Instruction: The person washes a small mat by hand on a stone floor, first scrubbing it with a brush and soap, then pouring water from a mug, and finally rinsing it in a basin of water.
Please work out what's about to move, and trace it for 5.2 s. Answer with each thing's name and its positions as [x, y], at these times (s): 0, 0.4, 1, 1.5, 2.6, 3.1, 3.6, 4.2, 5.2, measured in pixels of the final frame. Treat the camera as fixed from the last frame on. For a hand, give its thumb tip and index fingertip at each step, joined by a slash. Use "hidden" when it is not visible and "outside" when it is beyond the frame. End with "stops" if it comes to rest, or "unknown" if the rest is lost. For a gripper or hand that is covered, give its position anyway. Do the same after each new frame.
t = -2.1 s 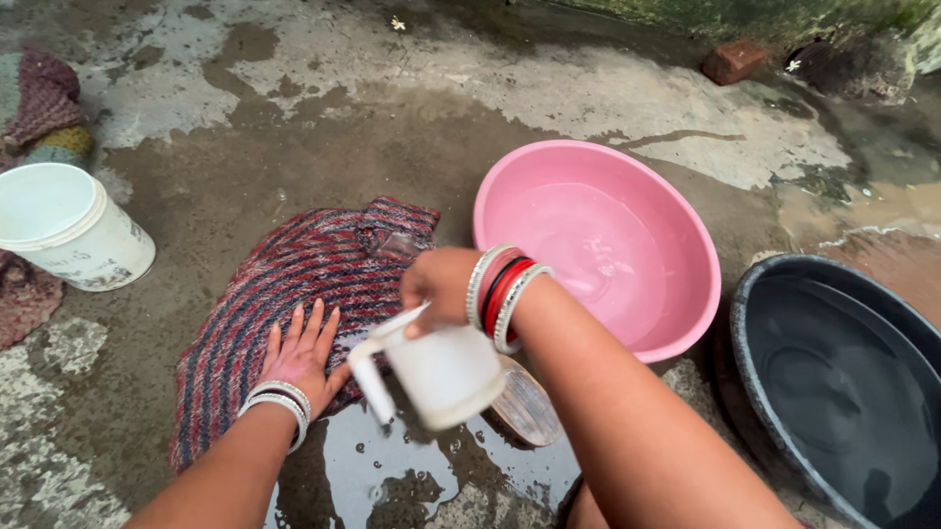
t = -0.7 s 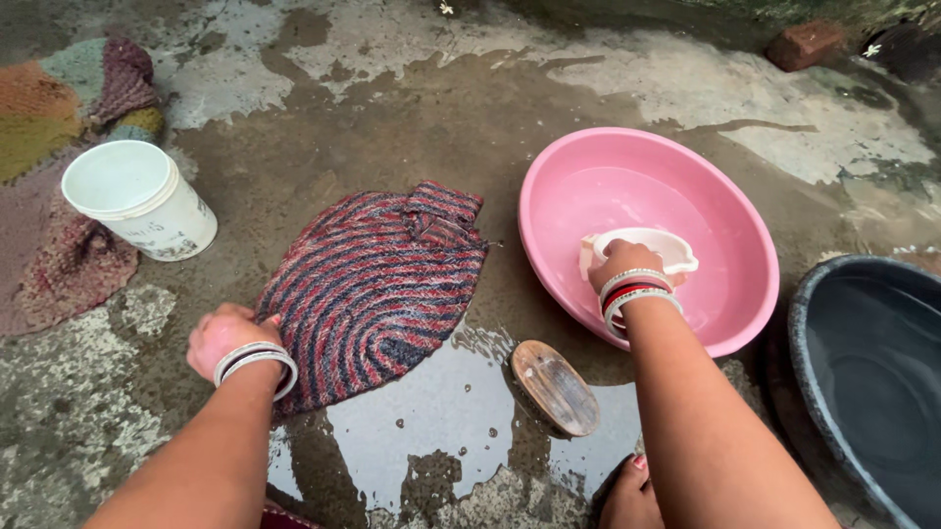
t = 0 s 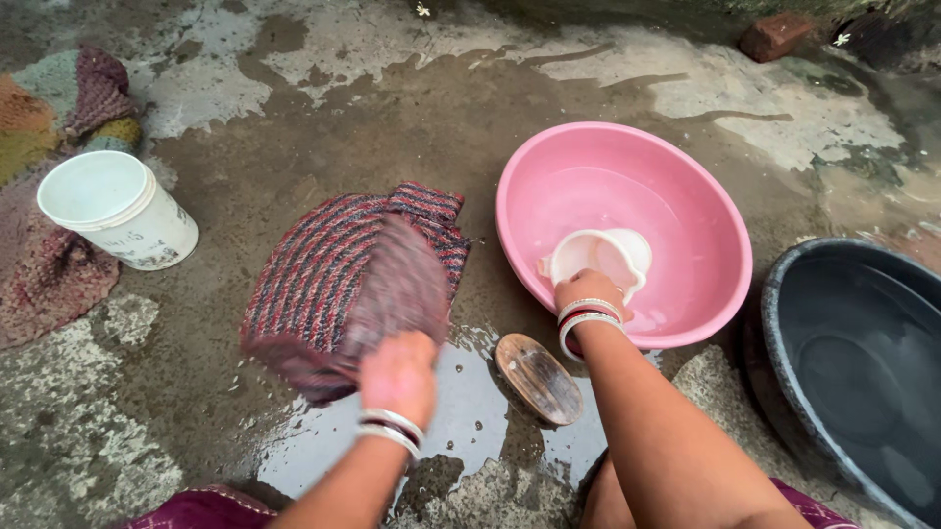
red and navy striped mat: [357, 289] [399, 305] [394, 310] [386, 306] [382, 314] stops
white plastic mug: [600, 264] [597, 266] [619, 244] [625, 256] [681, 222] [522, 293] [486, 382] [436, 457] [570, 215]
left hand: [418, 359]/[423, 354] [468, 444]/[459, 409] [389, 400]/[355, 386] [439, 409]/[407, 328] [447, 400]/[392, 324] [442, 412]/[425, 330] [432, 403]/[432, 343] [415, 389]/[425, 340] [401, 376]/[392, 312]
right hand: [569, 284]/[571, 282] [573, 283]/[576, 281] [588, 272]/[615, 236] [656, 220]/[661, 239] [674, 226]/[681, 219] [554, 277]/[543, 258] [482, 348]/[483, 347] [423, 415]/[416, 410] [622, 210]/[593, 211]

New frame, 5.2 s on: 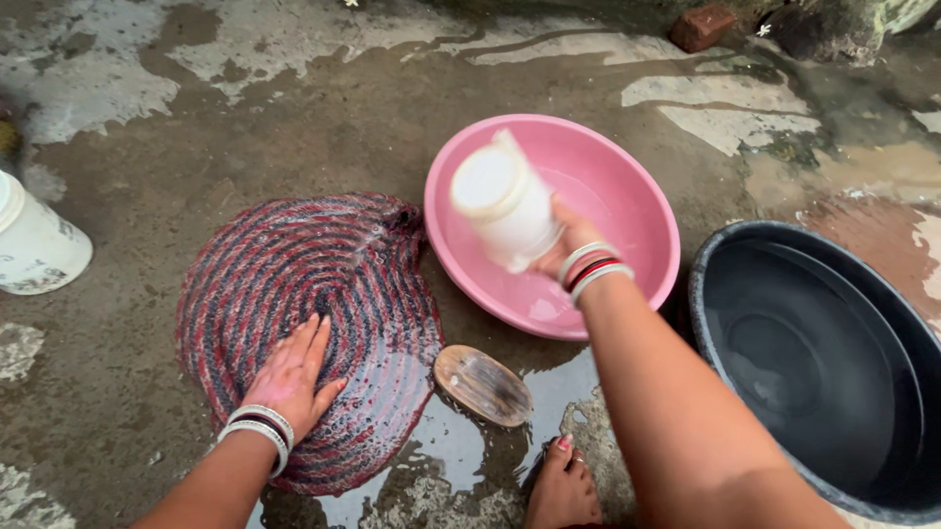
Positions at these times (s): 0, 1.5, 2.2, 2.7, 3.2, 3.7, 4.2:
white plastic mug: [506, 203] [403, 309] [312, 363] [312, 447] [347, 326] [709, 279] [793, 379]
left hand: [340, 382]/[325, 316] [290, 362]/[270, 322] [264, 356]/[228, 317] [285, 367]/[259, 325] [284, 377]/[269, 333] [320, 338]/[312, 296] [336, 336]/[334, 294]
right hand: [555, 195]/[528, 197] [409, 281]/[404, 264] [286, 330]/[299, 322] [295, 388]/[306, 382] [353, 262]/[355, 267] [672, 238]/[703, 233] [795, 362]/[819, 349]

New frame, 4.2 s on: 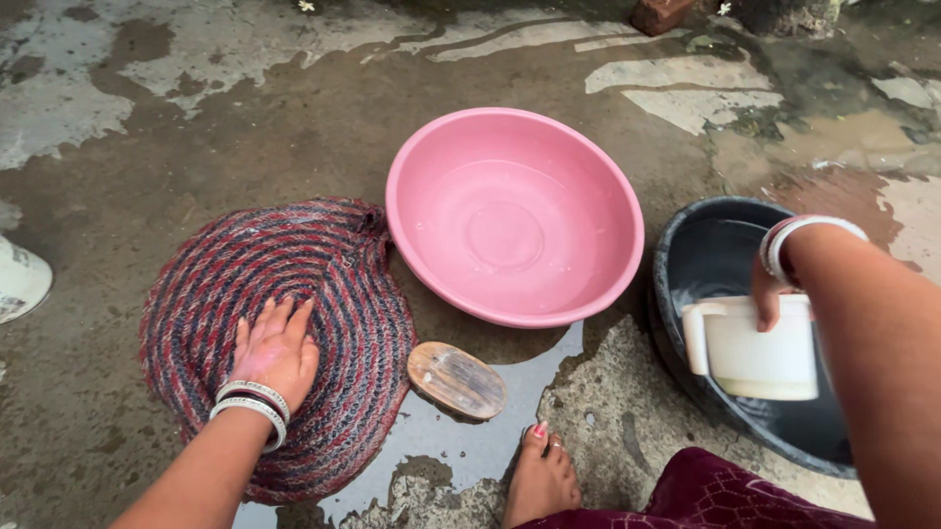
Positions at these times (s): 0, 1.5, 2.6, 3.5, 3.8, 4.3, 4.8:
white plastic mug: [759, 347] [766, 237] [309, 474] [302, 469] [218, 406] [218, 490] [36, 509]
left hand: [308, 343]/[304, 302] [311, 338]/[306, 303] [343, 427]/[337, 369] [340, 399]/[336, 345] [314, 392]/[320, 355] [303, 374]/[293, 325] [248, 371]/[229, 332]
right hand: [758, 331]/[782, 316] [765, 211]/[801, 205] [348, 451]/[369, 419] [326, 426]/[321, 398] [302, 354]/[304, 325] [294, 439]/[293, 411] [187, 426]/[179, 391]

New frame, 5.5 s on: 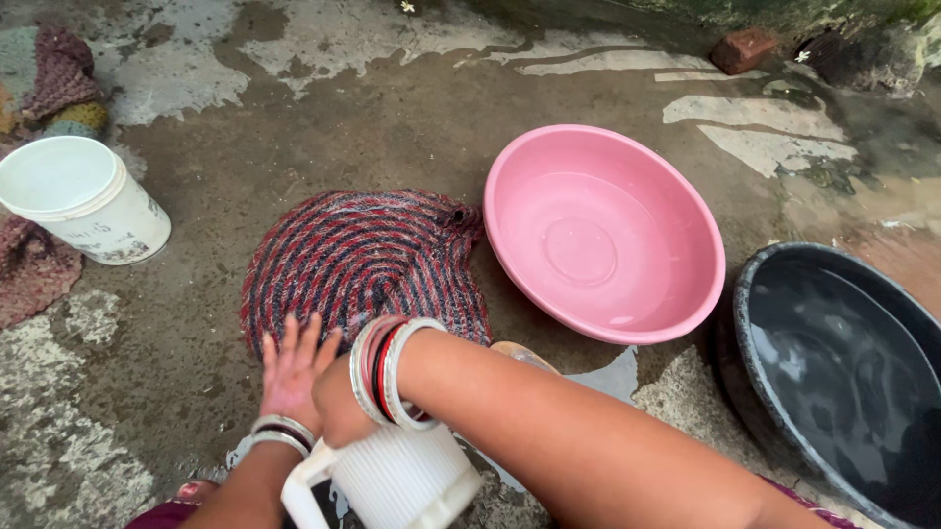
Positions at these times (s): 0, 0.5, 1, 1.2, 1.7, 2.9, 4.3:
red and navy striped mat: [365, 294] [365, 294] [365, 294] [365, 294] [382, 310] [331, 144] [436, 236]
white plastic mug: [400, 473] [503, 338] [598, 240] [585, 257] [667, 254] stops
left hand: [343, 371]/[331, 325] [366, 383]/[333, 326] [365, 374]/[336, 327] [354, 356]/[327, 319] [318, 336]/[314, 316] [403, 282]/[351, 208] [404, 227]/[410, 163]
right hand: [340, 439]/[358, 414] [439, 280]/[461, 262] [587, 219]/[592, 216] [553, 229]/[551, 225] [362, 477]/[365, 345] [328, 36]/[258, 12] [455, 201]/[384, 248]

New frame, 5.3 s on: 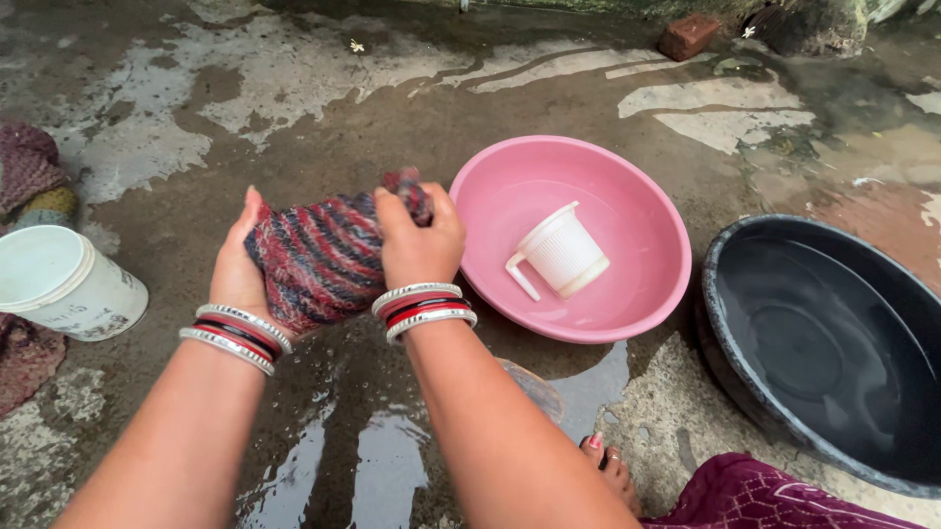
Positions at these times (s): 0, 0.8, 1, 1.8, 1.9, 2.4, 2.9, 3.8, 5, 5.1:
red and navy striped mat: [326, 257] [261, 249] [264, 260] [294, 232] [308, 231] [301, 217] [289, 214] [490, 211] [524, 270] [513, 276]
left hand: [242, 176]/[325, 199] [315, 196]/[329, 230] [326, 193]/[329, 226] [281, 160]/[296, 172] [264, 145]/[279, 158] [181, 130]/[216, 124] [151, 140]/[185, 123] [417, 152]/[455, 158] [472, 297]/[492, 271] [459, 303]/[482, 277]
right hand: [387, 190]/[398, 206] [242, 262]/[262, 231] [250, 270]/[259, 241] [323, 189]/[344, 189] [355, 164]/[366, 182] [409, 193]/[406, 215] [371, 217]/[377, 235] [590, 157]/[583, 143] [501, 335]/[514, 286] [492, 339]/[507, 285]

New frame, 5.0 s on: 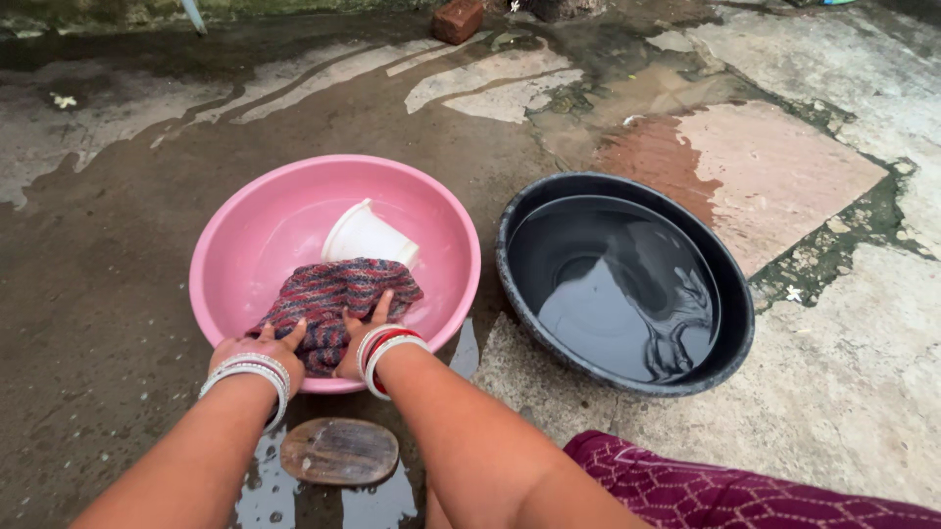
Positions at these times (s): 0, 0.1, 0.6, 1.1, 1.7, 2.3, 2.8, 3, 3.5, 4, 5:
red and navy striped mat: [338, 306] [323, 318] [185, 423] [209, 422] [262, 385] [269, 376] [248, 379] [255, 378] [251, 387] [238, 429] [238, 429]
white plastic mug: [368, 240] [368, 240] [368, 240] [343, 330] [338, 238] [495, 213] [539, 250] [537, 257] [592, 229] [441, 155] [170, 398]
pink plastic basin: [335, 272] [335, 272] [268, 356] [252, 358] stops
left hand: [282, 356]/[305, 318] [267, 368]/[294, 328] [164, 423]/[214, 383] [248, 358]/[255, 324] [288, 368]/[283, 322] [291, 380]/[288, 330] [266, 392]/[259, 343] [270, 392]/[263, 342] [262, 393]/[254, 345] [232, 355]/[229, 329] [224, 341]/[225, 321]
right hand: [337, 380]/[341, 322] [329, 387]/[334, 323] [257, 424]/[271, 396] [341, 298]/[359, 277] [400, 213]/[408, 239] [542, 248]/[526, 256] [569, 236]/[556, 266] [572, 253]/[566, 268] [557, 243]/[553, 245] [463, 165]/[461, 148] [230, 313]/[207, 335]

